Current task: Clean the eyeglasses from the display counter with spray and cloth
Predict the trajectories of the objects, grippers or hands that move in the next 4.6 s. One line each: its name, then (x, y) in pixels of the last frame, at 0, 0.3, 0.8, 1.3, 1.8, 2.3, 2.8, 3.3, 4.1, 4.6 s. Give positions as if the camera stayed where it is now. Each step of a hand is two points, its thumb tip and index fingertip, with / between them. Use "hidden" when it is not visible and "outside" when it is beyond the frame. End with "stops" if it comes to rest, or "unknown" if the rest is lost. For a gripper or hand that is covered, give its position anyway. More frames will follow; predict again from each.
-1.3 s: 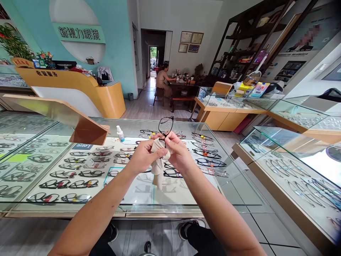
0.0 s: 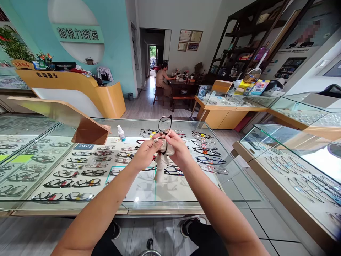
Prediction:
black-framed eyeglasses: (164, 134) (165, 134) (167, 132) (169, 130) (173, 128) (168, 131) (166, 131) (165, 131) (165, 133) (168, 133)
left hand: (164, 141)/(158, 153) (172, 152)/(164, 152) (167, 140)/(160, 144) (166, 141)/(158, 144) (162, 143)/(155, 148) (169, 143)/(166, 148) (169, 145)/(165, 146) (169, 146)/(168, 141) (168, 144)/(167, 136) (152, 131)/(158, 141)
right hand: (166, 136)/(165, 139) (166, 136)/(167, 138) (168, 133)/(169, 136) (171, 131)/(172, 135) (174, 128)/(175, 132) (169, 132)/(170, 135) (167, 134)/(169, 136) (167, 134)/(170, 137) (167, 133)/(167, 137) (171, 132)/(169, 137)

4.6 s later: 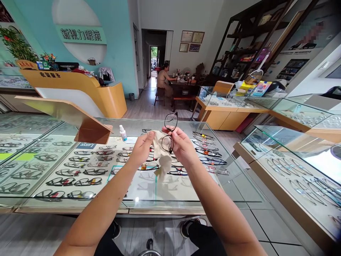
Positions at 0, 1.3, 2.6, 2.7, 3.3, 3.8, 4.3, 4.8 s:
black-framed eyeglasses: (169, 133) (158, 142) (154, 145) (154, 145) (158, 142) (153, 147) (157, 141) (158, 141)
off-white cleaning cloth: (162, 151) (157, 147) (154, 147) (154, 147) (158, 148) (154, 152) (157, 144) (157, 143)
left hand: (155, 131)/(160, 141) (152, 130)/(156, 135) (159, 135)/(154, 135) (156, 133)/(154, 137) (161, 139)/(158, 131) (155, 132)/(153, 140) (161, 137)/(155, 129) (152, 130)/(154, 132)
right hand: (172, 132)/(170, 137) (159, 139)/(159, 145) (156, 144)/(151, 144) (155, 144)/(151, 146) (161, 141)/(159, 145) (155, 146)/(151, 149) (159, 140)/(160, 145) (159, 139)/(159, 145)

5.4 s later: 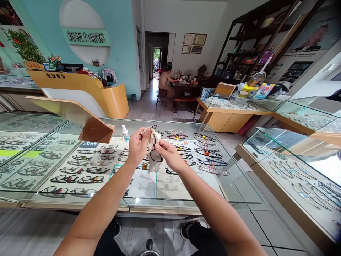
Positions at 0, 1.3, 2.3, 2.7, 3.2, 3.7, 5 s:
black-framed eyeglasses: (155, 145) (162, 152) (174, 151) (169, 158) (190, 140) (173, 94) (173, 93)
off-white cleaning cloth: (154, 148) (146, 141) (114, 154) (99, 173) (103, 160) stops
left hand: (152, 128)/(151, 137) (156, 156)/(163, 136) (102, 156)/(113, 137) (108, 151)/(112, 145) (179, 149)/(179, 125) (166, 107)/(154, 85) (166, 102)/(154, 86)
right hand: (155, 143)/(153, 150) (158, 151)/(156, 155) (178, 148)/(175, 156) (170, 156)/(176, 161) (192, 134)/(195, 145) (182, 109)/(191, 89) (184, 102)/(190, 86)

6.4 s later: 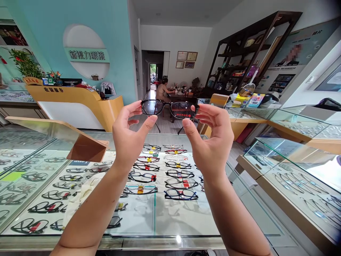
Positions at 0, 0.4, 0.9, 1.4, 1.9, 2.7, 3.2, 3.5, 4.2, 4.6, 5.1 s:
black-framed eyeglasses: (168, 109) (168, 110) (166, 110) (166, 109) (166, 112) (164, 109) (165, 110) (166, 112) (164, 109) (157, 109) (157, 110)
left hand: (156, 117)/(143, 102) (159, 118)/(140, 106) (161, 121)/(139, 104) (157, 116)/(140, 105) (160, 119)/(139, 105) (153, 116)/(140, 104) (156, 118)/(140, 107) (160, 121)/(140, 107) (157, 120)/(139, 100) (150, 120)/(134, 100) (153, 121)/(129, 102)
right hand: (185, 121)/(196, 107) (189, 119)/(193, 106) (188, 120)/(190, 107) (189, 120)/(191, 108) (187, 118)/(187, 112) (189, 122)/(189, 103) (189, 119)/(188, 107) (187, 118)/(188, 110) (187, 123)/(193, 101) (175, 129)/(180, 105) (180, 126)/(182, 101)

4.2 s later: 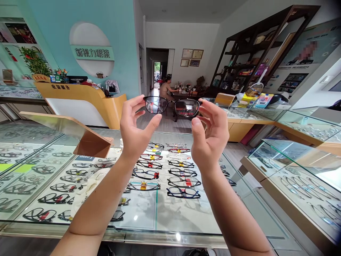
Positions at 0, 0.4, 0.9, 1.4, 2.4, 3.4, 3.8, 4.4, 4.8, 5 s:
black-framed eyeglasses: (171, 107) (163, 107) (164, 108) (166, 112) (166, 114) (167, 113) (166, 111) (165, 114) (170, 117) (176, 120)
left hand: (163, 118)/(145, 98) (156, 117)/(140, 97) (159, 119)/(136, 100) (164, 120)/(137, 104) (163, 119)/(142, 107) (164, 121)/(141, 106) (163, 123)/(139, 103) (161, 120)/(142, 103) (168, 122)/(150, 103) (173, 127)/(159, 107)
right hand: (194, 122)/(201, 100) (181, 128)/(187, 103) (186, 125)/(190, 100) (188, 119)/(188, 100) (181, 116)/(176, 109) (186, 116)/(183, 109) (194, 117)/(191, 107) (194, 116)/(190, 112) (195, 116)/(190, 112) (185, 122)/(183, 121)

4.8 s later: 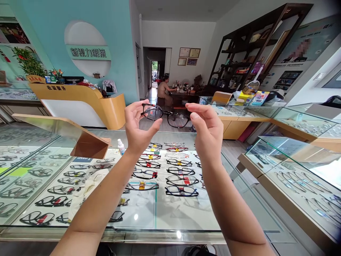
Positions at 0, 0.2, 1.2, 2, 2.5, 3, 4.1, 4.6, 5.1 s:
black-framed eyeglasses: (166, 116) (172, 120) (200, 129) (232, 190) (222, 200) stops
left hand: (163, 122)/(145, 103) (169, 126)/(155, 106) (192, 143)/(192, 146) (226, 192)/(223, 193) (220, 200)/(216, 198) (220, 187)/(216, 186) (218, 185)/(212, 177) stops
right hand: (190, 115)/(185, 111) (181, 121)/(178, 120) (209, 133)/(204, 133) unknown

